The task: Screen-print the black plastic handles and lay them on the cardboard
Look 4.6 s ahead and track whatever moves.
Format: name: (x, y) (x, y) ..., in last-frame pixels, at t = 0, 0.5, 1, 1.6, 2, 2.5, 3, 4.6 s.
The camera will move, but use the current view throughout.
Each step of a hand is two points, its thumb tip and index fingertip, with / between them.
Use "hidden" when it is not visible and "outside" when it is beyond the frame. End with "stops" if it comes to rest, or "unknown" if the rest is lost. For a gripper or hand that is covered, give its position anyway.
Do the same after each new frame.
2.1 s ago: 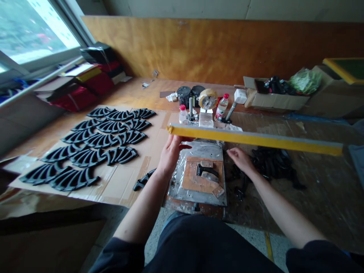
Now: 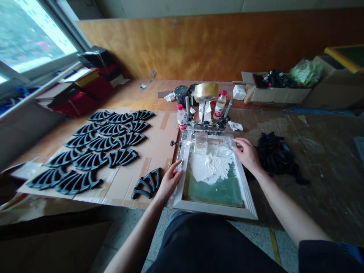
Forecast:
aluminium screen-printing frame: (212, 173) (210, 169) (212, 170) (228, 152) (232, 133) stops
small ink-covered squeegee: (201, 143) (202, 169) (204, 178) (205, 121) stops
fan-shaped bunch of black handles: (149, 183) (149, 183) (149, 183) (149, 183) (149, 183) (141, 186) (140, 179) (115, 177)
black plastic handle: (140, 193) (140, 193) (140, 193) (140, 193) (140, 193) (136, 194) (131, 182) hidden
black plastic handle: hidden hidden hidden hidden (198, 165) (134, 205) (127, 188) hidden
left hand: (182, 169)/(182, 163) (185, 173)/(184, 168) (185, 173)/(184, 169) (172, 139)/(181, 139) (197, 173)/(202, 176) (138, 198)/(145, 204) (133, 185)/(132, 188) (150, 168)/(145, 160)
right hand: (232, 147)/(231, 140) (206, 170)/(206, 172) (209, 177)/(205, 179) (239, 139)/(236, 142) (203, 168)/(204, 170) (153, 187)/(158, 182) (153, 190)/(152, 184) (243, 164)/(237, 160)

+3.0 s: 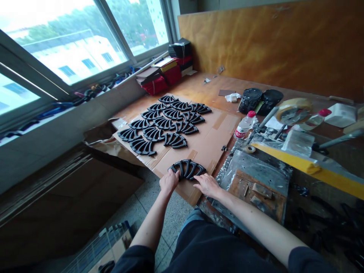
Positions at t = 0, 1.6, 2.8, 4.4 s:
aluminium screen-printing frame: (313, 167) (313, 167) (278, 211) (320, 212)
fan-shaped bunch of black handles: (187, 168) (164, 154) stops
left hand: (179, 171)/(176, 172) (200, 164)/(197, 155) (249, 183)/(245, 179) (253, 162)/(256, 165)
right hand: (194, 185)/(194, 178) (320, 221)/(307, 209) unknown

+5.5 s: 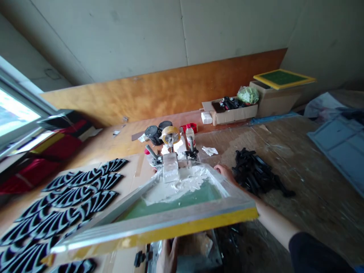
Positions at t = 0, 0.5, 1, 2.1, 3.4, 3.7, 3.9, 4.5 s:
black plastic handle: hidden hidden (188, 234) hidden hidden hidden (188, 240) (215, 222)
black plastic handle: hidden hidden hidden hidden (239, 153) (231, 169) (229, 182) (235, 193)
crumpled white tissue: (210, 151) (207, 152) (212, 201) (189, 241) (198, 147) stops
right hand: (213, 165)/(213, 166) (211, 152)/(209, 151) (210, 203)/(204, 197) (191, 241)/(179, 236) (236, 154)/(241, 149) (232, 176)/(229, 167) (235, 189)/(228, 180) (233, 197)/(231, 191)

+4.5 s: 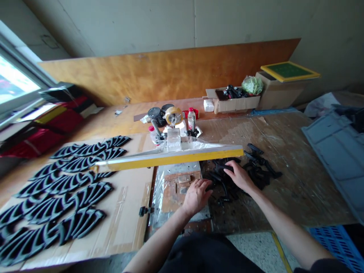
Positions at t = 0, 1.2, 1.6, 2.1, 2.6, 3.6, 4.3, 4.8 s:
aluminium screen-printing frame: (173, 154) (183, 190) (182, 186) (182, 187) (177, 188) (178, 153) (178, 153) (181, 188)
small ink-covered squeegee: (173, 140) (173, 140) (177, 177) (176, 190) (174, 140) stops
black plastic handle: (208, 186) hidden hidden hidden hidden (137, 191) (128, 198) (128, 198)
black plastic handle: hidden hidden hidden hidden hidden (215, 169) (180, 186) hidden
right hand: (225, 170)/(224, 166) (203, 161)/(201, 155) (181, 180)/(180, 181) (184, 190)/(180, 193) (186, 147)/(185, 140) (216, 172)/(214, 167) (184, 185)/(189, 184) (211, 159)/(211, 158)

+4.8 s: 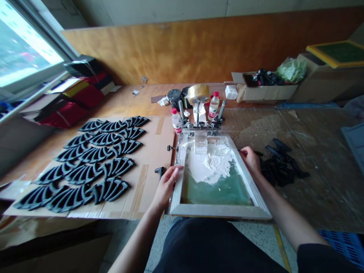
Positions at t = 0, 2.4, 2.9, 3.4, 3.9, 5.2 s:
aluminium screen-printing frame: (213, 174) (219, 137) (219, 137) (213, 174) (209, 171) (222, 139)
small ink-covered squeegee: (201, 143) (201, 143) (201, 143) (201, 143) (201, 166) (202, 124)
black plastic handle: hidden (232, 160) (205, 172) hidden hidden (205, 170)
left hand: (177, 170)/(181, 166) (163, 175)/(166, 184) (162, 157)/(164, 163) (176, 168)/(182, 164) (185, 179)/(182, 170) (175, 146)/(181, 146)
right hand: (238, 149)/(237, 148) (229, 167)/(230, 159) (212, 169)/(205, 167) unknown

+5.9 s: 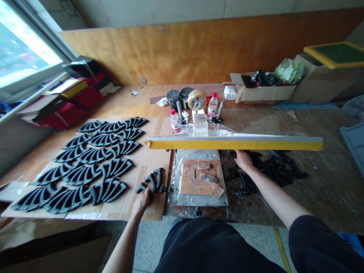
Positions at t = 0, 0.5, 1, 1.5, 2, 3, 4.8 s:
aluminium screen-printing frame: (221, 140) (229, 136) (213, 175) (211, 172) (209, 171) (223, 145) (211, 174)
small ink-covered squeegee: (200, 124) (200, 124) (200, 124) (197, 154) (200, 182) (196, 129) (196, 129)
black plastic handle: (177, 178) (141, 189) stops
black plastic handle: (234, 155) (201, 176) hidden hidden hidden (201, 173) (201, 173)
right hand: (236, 158)/(234, 152) (207, 173)/(200, 172) (235, 155)/(233, 153) (203, 154)/(202, 149) (210, 180)/(204, 183) unknown

